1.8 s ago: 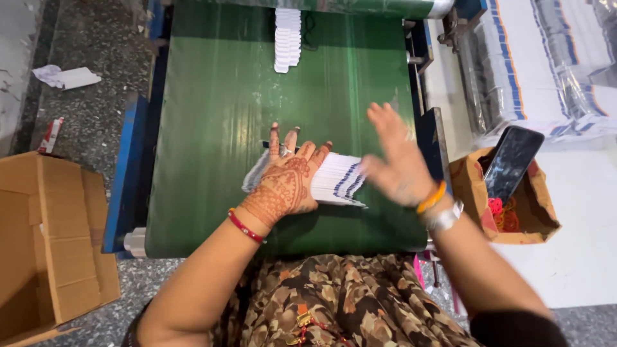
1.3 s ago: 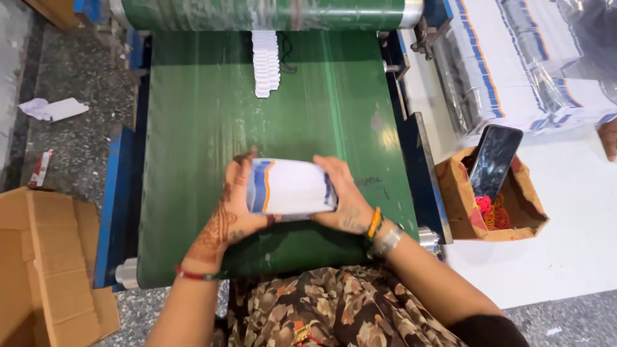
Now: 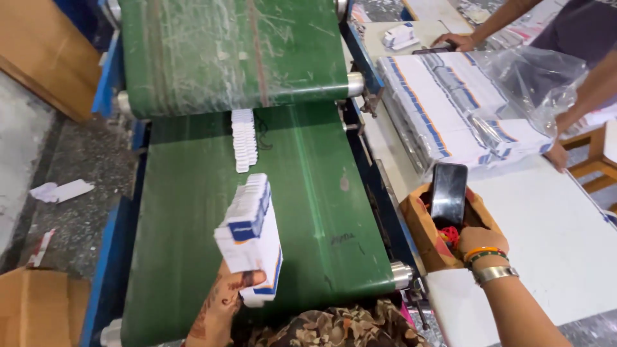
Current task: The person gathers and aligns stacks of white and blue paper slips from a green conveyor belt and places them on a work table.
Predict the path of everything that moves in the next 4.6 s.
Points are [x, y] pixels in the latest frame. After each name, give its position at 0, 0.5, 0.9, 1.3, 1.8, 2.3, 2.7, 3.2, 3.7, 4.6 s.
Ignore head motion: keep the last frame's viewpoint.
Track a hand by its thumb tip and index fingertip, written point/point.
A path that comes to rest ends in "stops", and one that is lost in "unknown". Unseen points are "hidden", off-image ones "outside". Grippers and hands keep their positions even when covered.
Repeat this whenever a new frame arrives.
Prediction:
stack of white and blue paper slips: [253, 239] [219, 280] [229, 284] [230, 286] [255, 281] [281, 281] [294, 289] [294, 239] [266, 230] [307, 251]
left hand: [258, 276]/[256, 244] [223, 318]/[225, 287] [229, 318]/[232, 286] [230, 321]/[234, 288] [249, 318]/[251, 285] [271, 318]/[270, 276] [304, 333]/[298, 281] [305, 270]/[280, 212] [273, 223]/[284, 208] [299, 258]/[269, 217]
right hand: [464, 244]/[466, 246] [465, 238]/[465, 243] [466, 239]/[470, 239] [469, 232]/[473, 213] [468, 229]/[465, 225] [435, 223]/[437, 221] [338, 267]/[339, 260] [401, 240]/[374, 187] [338, 313]/[311, 282] [338, 274]/[339, 208]

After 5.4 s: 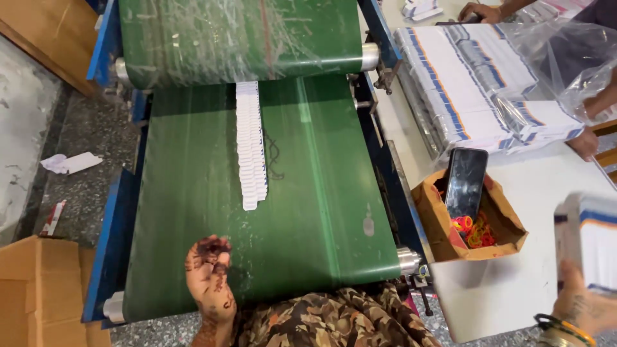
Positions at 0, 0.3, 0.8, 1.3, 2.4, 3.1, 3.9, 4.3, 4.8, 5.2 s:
stack of white and blue paper slips: [506, 245] [568, 250] [568, 250] [568, 250] [568, 250] hidden hidden hidden hidden hidden
stack of white and blue paper slips: [251, 145] [251, 145] [251, 145] [251, 145] [251, 145] [230, 107] [221, 102] [218, 104] [216, 108] [238, 110]
left hand: [225, 255]/[209, 239] [236, 251]/[226, 237] [235, 256]/[229, 244] [253, 262]/[247, 248] [255, 235]/[245, 217] [248, 137]/[236, 128] [241, 148]/[235, 134] [245, 151]/[237, 138] [245, 156]/[240, 145] [246, 103]/[258, 106]

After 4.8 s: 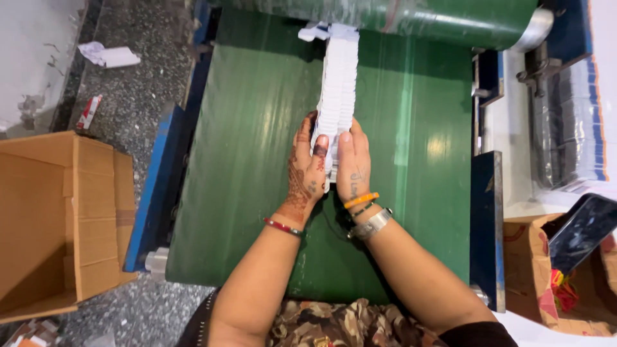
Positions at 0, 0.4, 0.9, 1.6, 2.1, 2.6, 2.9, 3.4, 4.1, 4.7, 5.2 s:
stack of white and blue paper slips: [336, 101] [344, 96] [345, 143] [417, 318] [356, 224] [358, 224] [362, 287] [365, 241] [352, 227] [346, 238] [367, 265]
yellow rubber band: hidden hidden hidden hidden hidden [440, 211] [424, 231] [386, 279] hidden hidden hidden
left hand: [322, 137]/[314, 115] [334, 54]/[347, 60] [334, 99]/[328, 93] [400, 316]/[364, 222] [350, 235]/[357, 171] [347, 243]/[342, 191] [347, 292]/[362, 259] [369, 262]/[334, 201] [355, 251]/[349, 180] [303, 244]/[258, 187] [310, 154]/[287, 120]
right hand: [350, 132]/[341, 116] [369, 45]/[334, 58] [350, 93]/[332, 99] [383, 287]/[355, 246] [463, 206]/[498, 163] [450, 223]/[419, 200] [418, 233]/[385, 237] outside/[383, 291] [424, 260]/[429, 230] [377, 266]/[421, 187] [394, 288]/[384, 229]

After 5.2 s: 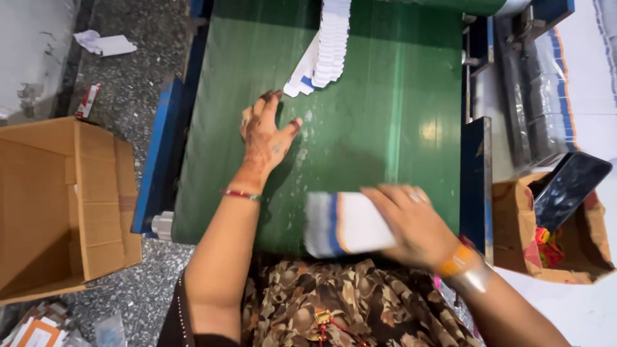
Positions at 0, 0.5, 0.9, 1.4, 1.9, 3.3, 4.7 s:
stack of white and blue paper slips: [332, 43] [332, 43] [332, 43] [332, 43] [332, 43] [332, 43] [331, 57]
left hand: [299, 124]/[275, 90] [337, 90]/[290, 63] [328, 107]/[288, 70] [330, 104]/[292, 72] [311, 152]/[285, 122] [292, 129]/[297, 118] [324, 85]/[309, 64]
right hand: [381, 245]/[370, 189] [548, 284]/[582, 267] [577, 256]/[593, 250] [539, 248]/[549, 240] [554, 239]/[558, 235] [354, 122]/[352, 112] [333, 86]/[336, 73]

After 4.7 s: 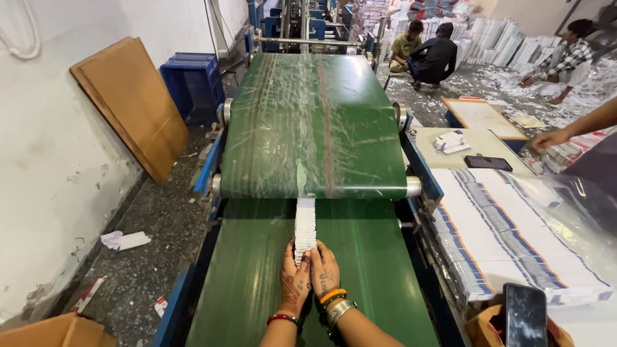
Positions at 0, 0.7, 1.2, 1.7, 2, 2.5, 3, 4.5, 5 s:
stack of white and blue paper slips: [305, 233] [299, 232] [293, 237] [298, 236] [306, 234] [294, 237] [289, 239] [293, 213] [299, 214]
left hand: [308, 250]/[297, 237] [308, 253]/[296, 239] [306, 261]/[294, 244] [307, 264]/[295, 249] [306, 268]/[295, 252] [306, 274]/[293, 257] [300, 274]/[290, 259] [302, 242]/[291, 232] [302, 242]/[292, 232]
right hand: [315, 250]/[316, 242] [315, 251]/[317, 243] [314, 258]/[316, 249] [314, 262]/[317, 252] [315, 266]/[317, 255] [314, 270]/[316, 259] [314, 272]/[314, 262] [313, 240]/[313, 235] [314, 241]/[314, 236]

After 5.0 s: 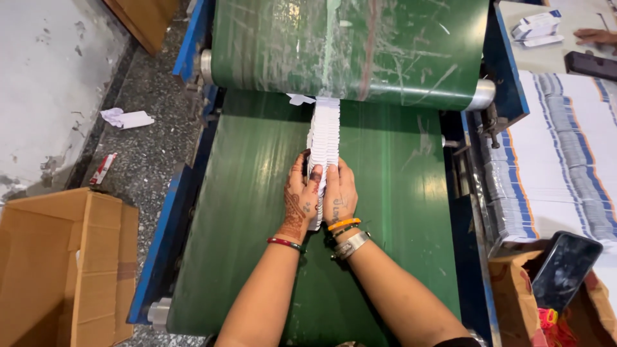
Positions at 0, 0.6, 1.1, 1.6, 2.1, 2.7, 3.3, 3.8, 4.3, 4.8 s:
stack of white and blue paper slips: [324, 156] [326, 155] [349, 186] [388, 295] [370, 247] [344, 243] [372, 319] [373, 270] [332, 241] [342, 262]
yellow rubber band: hidden hidden hidden hidden hidden [407, 215] [406, 265] [404, 322] hidden hidden
left hand: [319, 166]/[307, 151] [320, 111]/[329, 117] [343, 180]/[323, 164] [374, 332]/[350, 267] [361, 277]/[359, 215] [344, 258]/[345, 210] [362, 340]/[383, 308] [375, 312]/[343, 247] [330, 226]/[337, 213] [338, 270]/[301, 215]
right hand: [334, 167]/[334, 158] [342, 109]/[320, 122] [354, 165]/[336, 168] outside/[358, 297] [423, 282]/[450, 233] [363, 251]/[390, 203] [422, 275]/[379, 280] outside/[414, 293] outside/[377, 308] [431, 253]/[444, 212]

